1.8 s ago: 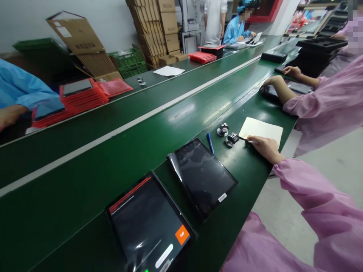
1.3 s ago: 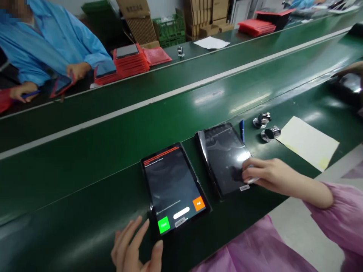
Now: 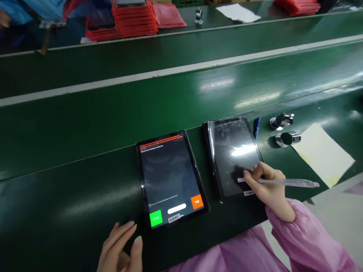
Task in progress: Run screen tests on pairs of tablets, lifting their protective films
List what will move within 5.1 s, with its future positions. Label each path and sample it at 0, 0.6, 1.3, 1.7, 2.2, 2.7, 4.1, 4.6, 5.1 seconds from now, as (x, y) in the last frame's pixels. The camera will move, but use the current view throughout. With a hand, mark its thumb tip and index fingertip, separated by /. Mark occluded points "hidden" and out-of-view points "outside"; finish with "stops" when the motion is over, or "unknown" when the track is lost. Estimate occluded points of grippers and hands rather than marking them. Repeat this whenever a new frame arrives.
silver pen-shaped tool: (284, 182) (285, 184) (285, 183) (286, 182) (284, 180) (295, 177) (289, 187) stops
left hand: (137, 232)/(138, 230) (138, 232)/(140, 231) (140, 231)/(142, 231) (140, 233)/(141, 233) (140, 232)/(141, 235) (150, 235)/(152, 233) unknown
right hand: (244, 170)/(259, 185) (245, 170)/(260, 186) (244, 171)/(260, 187) (246, 169)/(262, 185) (246, 171)/(261, 185) (254, 165)/(275, 182) (250, 172)/(269, 187) (249, 171)/(268, 187) (254, 172)/(273, 187)

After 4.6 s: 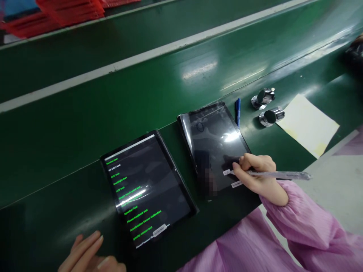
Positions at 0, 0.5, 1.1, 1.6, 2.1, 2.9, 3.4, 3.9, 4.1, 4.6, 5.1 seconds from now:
silver pen-shaped tool: (274, 175) (274, 175) (272, 177) (272, 177) (281, 151) (273, 142) stops
right hand: (233, 163)/(254, 176) (237, 163)/(259, 176) (237, 163)/(256, 176) (235, 163)/(255, 176) (275, 146)/(272, 147) (248, 172)/(235, 167) (229, 185)/(217, 186) (222, 194)/(214, 189) (227, 181)/(219, 179) (245, 166)/(236, 167) (246, 169)/(237, 168)

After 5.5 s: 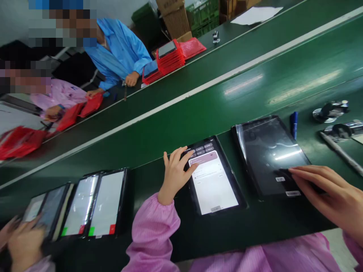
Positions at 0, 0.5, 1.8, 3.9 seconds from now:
black tablet with white test screen: (81, 206) (81, 206) (81, 206) (152, 183)
left hand: (194, 161)/(193, 153) (218, 154)/(210, 141) (214, 159)/(204, 147) (129, 181)/(137, 187)
right hand: (300, 176)/(291, 173) (274, 195)/(268, 184) (271, 192)/(267, 184) (245, 160)/(240, 146)

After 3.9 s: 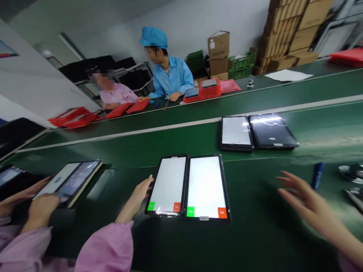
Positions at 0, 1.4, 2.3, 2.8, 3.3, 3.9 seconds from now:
black tablet with white test screen: (168, 185) (219, 195) stops
clear protective film: (206, 187) (276, 206) (283, 223) (271, 234) (282, 195) (259, 168)
clear protective film: (168, 185) (219, 196) stops
left hand: (156, 174)/(156, 183) (274, 253)/(273, 252) (297, 268)/(295, 247) (235, 213)/(252, 219) (253, 165)/(248, 162) (215, 161)/(212, 159)
right hand: (267, 190)/(261, 176) (273, 163)/(273, 165) (313, 238)/(316, 258) outside (291, 192)/(293, 198) (268, 150)/(274, 153)

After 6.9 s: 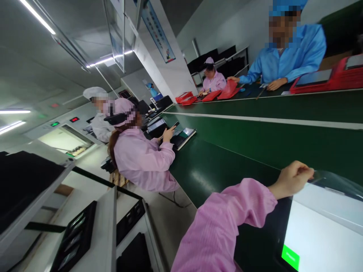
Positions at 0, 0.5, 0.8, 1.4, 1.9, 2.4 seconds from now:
clear protective film: (330, 208) (332, 212) (330, 210) (325, 190) (335, 232) (282, 254)
left hand: (314, 171)/(308, 173) (312, 170)/(310, 173) (304, 162)/(303, 166) (296, 159)/(286, 159) (293, 246)/(288, 239) (264, 246)/(258, 227)

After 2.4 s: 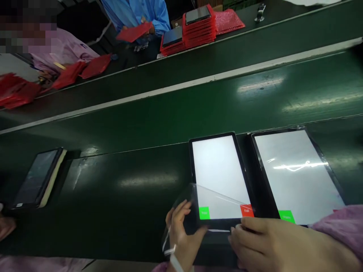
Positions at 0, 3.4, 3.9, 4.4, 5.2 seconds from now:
clear protective film: (207, 223) (238, 249) (233, 233) (229, 218) (225, 180)
left hand: (199, 219)/(189, 212) (194, 266)/(203, 262) unknown

